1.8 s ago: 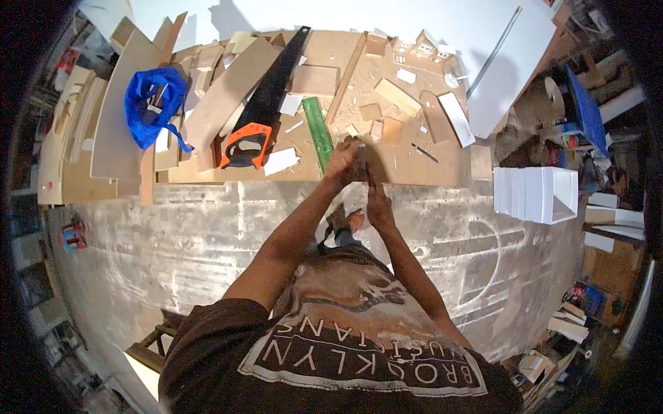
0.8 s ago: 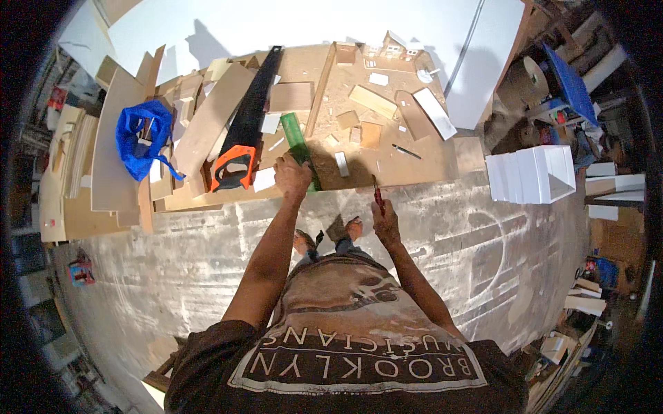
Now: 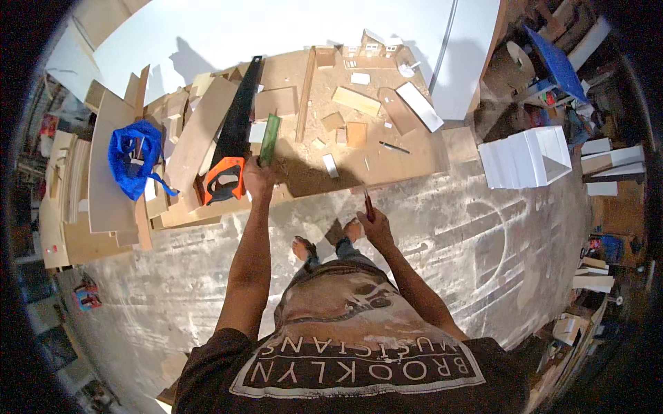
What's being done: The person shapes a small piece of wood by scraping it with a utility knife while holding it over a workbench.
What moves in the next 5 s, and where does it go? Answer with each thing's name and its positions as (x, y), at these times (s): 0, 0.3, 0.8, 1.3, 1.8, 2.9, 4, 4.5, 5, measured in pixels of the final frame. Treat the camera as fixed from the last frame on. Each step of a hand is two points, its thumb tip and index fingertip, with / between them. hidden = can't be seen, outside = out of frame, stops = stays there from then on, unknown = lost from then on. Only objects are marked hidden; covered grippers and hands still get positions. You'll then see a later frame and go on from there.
red utility knife: (369, 207) (390, 214) (409, 195) (361, 100) (377, 112) (285, 143) (370, 202) (337, 172) (329, 184)
green plastic ruler: (267, 145) (278, 156) (259, 155) (266, 157) stops
small white piece of wood: (330, 166) (330, 166) (330, 166) hidden hidden (225, 164) (324, 157) (317, 156) (314, 154)
pale rectangular wooden block: (356, 100) (356, 100) (356, 100) (351, 96) (366, 105) (274, 174) (354, 197) (326, 169) (324, 172)
left hand: (265, 162)/(258, 157) (285, 145)/(278, 135) (266, 156)/(254, 145) (337, 182)/(337, 160) (344, 180)/(348, 164) (236, 168)/(225, 160) (314, 156)/(309, 140) (325, 165)/(318, 145) (320, 160)/(317, 145)
right hand: (359, 212)/(366, 220) (380, 219)/(387, 225) (399, 201)/(405, 208) (364, 108)/(364, 94) (373, 125)/(385, 115) (292, 157)/(300, 155) (357, 208)/(363, 195) (328, 180)/(338, 165) (322, 201)/(335, 187)

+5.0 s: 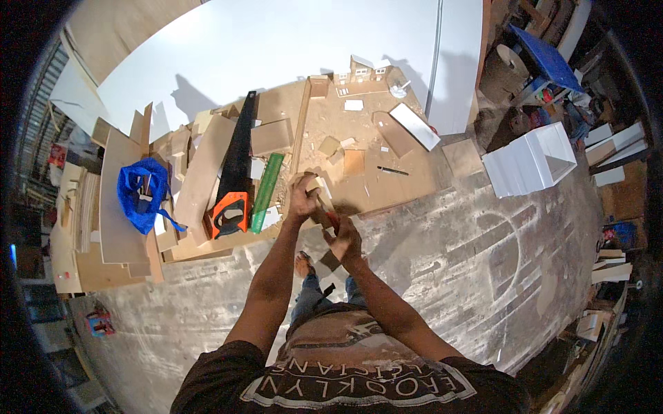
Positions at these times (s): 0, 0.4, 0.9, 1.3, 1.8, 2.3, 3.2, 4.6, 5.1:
red utility knife: (329, 214) (329, 213) (329, 216) (330, 216) (331, 216) (332, 217) (339, 199) (337, 188) (328, 186)
left hand: (320, 191)/(315, 177) (317, 191)/(314, 174) (317, 191)/(313, 173) (317, 190)/(314, 172) (318, 190)/(315, 174) (317, 191)/(313, 172) (324, 206)/(319, 182) (322, 202)/(321, 182) (322, 201)/(323, 183)
right hand: (324, 231)/(335, 216) (327, 228)/(334, 213) (324, 228)/(336, 218) (326, 230)/(337, 212) (324, 227)/(339, 218) (323, 227)/(335, 217) (330, 206)/(341, 207) (339, 191)/(338, 186) (326, 194)/(327, 188)

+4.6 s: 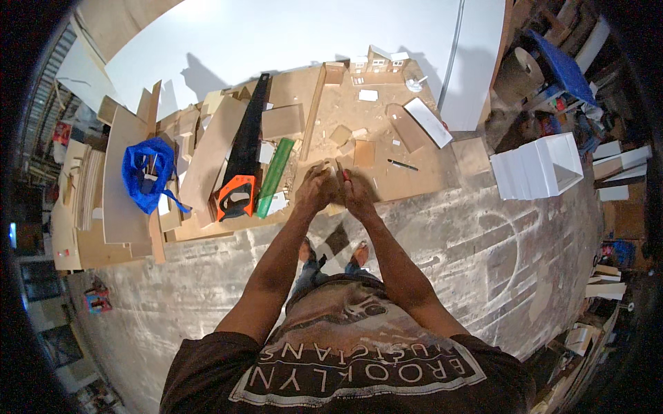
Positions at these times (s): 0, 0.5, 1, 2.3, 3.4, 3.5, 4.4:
red utility knife: (345, 178) (335, 175) (334, 176) hidden (342, 197) (343, 204) (337, 179)
pale rectangular wooden block: (331, 188) (332, 202) (333, 205) (332, 206) (332, 205) (332, 207) (327, 197)
right hand: (346, 181)/(345, 176) (333, 183)/(335, 177) (331, 190)/(332, 185) (332, 184)/(333, 179) (340, 204)/(342, 201) (346, 218)/(349, 212) (340, 183)/(340, 176)

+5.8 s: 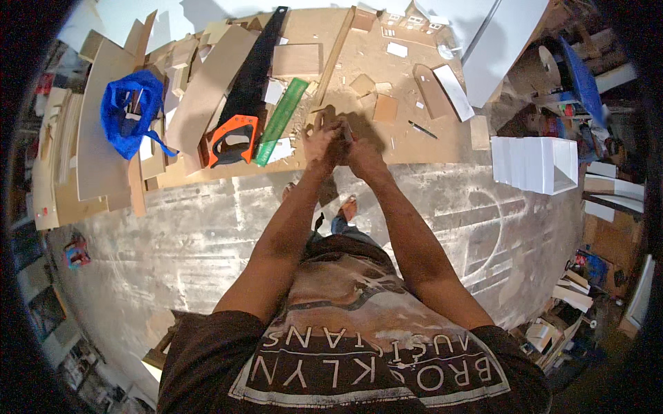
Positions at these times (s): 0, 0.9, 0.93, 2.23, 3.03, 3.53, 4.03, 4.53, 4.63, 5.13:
red utility knife: (347, 135) (362, 160) (362, 159) (353, 133) (364, 155) (347, 134) (346, 131) (363, 158) (361, 159) (353, 130)
right hand: (346, 152)/(349, 143) (361, 172)/(366, 170) (363, 174)/(368, 171) (343, 144)/(345, 127) (365, 161)/(367, 152) (341, 153)/(345, 122) (338, 141)/(345, 125) (360, 166)/(365, 168) (360, 166)/(366, 169) (347, 146)/(346, 123)

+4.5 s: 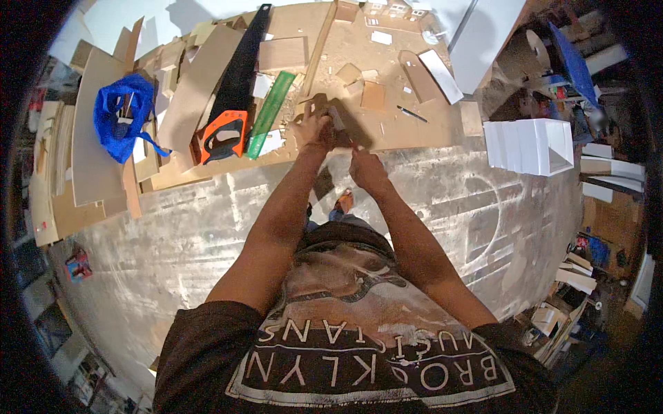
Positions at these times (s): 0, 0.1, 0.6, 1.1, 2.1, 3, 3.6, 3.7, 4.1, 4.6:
red utility knife: (353, 145) (351, 146) (341, 118) (335, 117) (336, 123) (339, 126) (380, 153) (381, 139) (375, 116) (371, 119)
small white piece of wood: hidden hidden hidden hidden (329, 118) (334, 118) (339, 118) (334, 121) (355, 135) (346, 129)
left hand: (331, 131)/(328, 121) (330, 135)/(327, 125) (336, 124)/(331, 115) (332, 129)/(330, 118) (331, 129)/(328, 122) (333, 128)/(329, 116) (332, 122)/(332, 103) (334, 123)/(335, 109) (353, 128)/(351, 117) (345, 121)/(344, 116)
right hand: (350, 152)/(356, 154) (350, 152)/(357, 156) (336, 133)/(334, 111) (331, 131)/(334, 105) (337, 122)/(338, 120) (336, 140)/(338, 125) (368, 161)/(370, 160) (368, 153)/(371, 149) (363, 135)/(366, 139) (364, 130)/(365, 131)

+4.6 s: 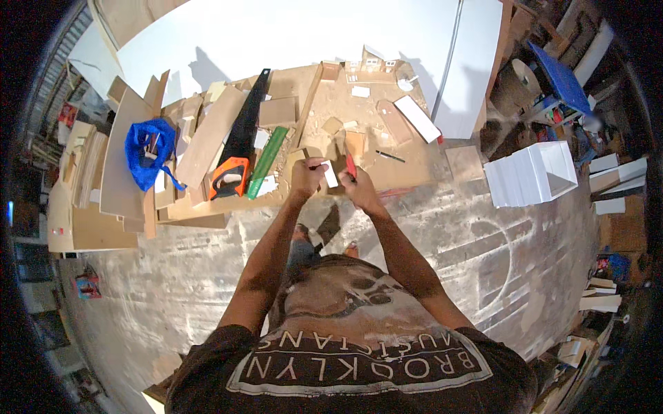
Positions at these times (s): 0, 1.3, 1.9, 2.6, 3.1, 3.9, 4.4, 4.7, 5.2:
red utility knife: (350, 164) (333, 175) (330, 172) (342, 188) (329, 171) (330, 170) (336, 196) (333, 169) (327, 167)
pale rectangular wooden block: (322, 186) (308, 186) stops
right hand: (343, 174)/(346, 175) (330, 185)/(337, 187) (326, 187)/(335, 184) (337, 200)/(343, 201) (325, 182)/(334, 170) (326, 189)/(333, 186) (336, 203)/(342, 203) (330, 180)/(340, 180) (322, 175)/(332, 170)

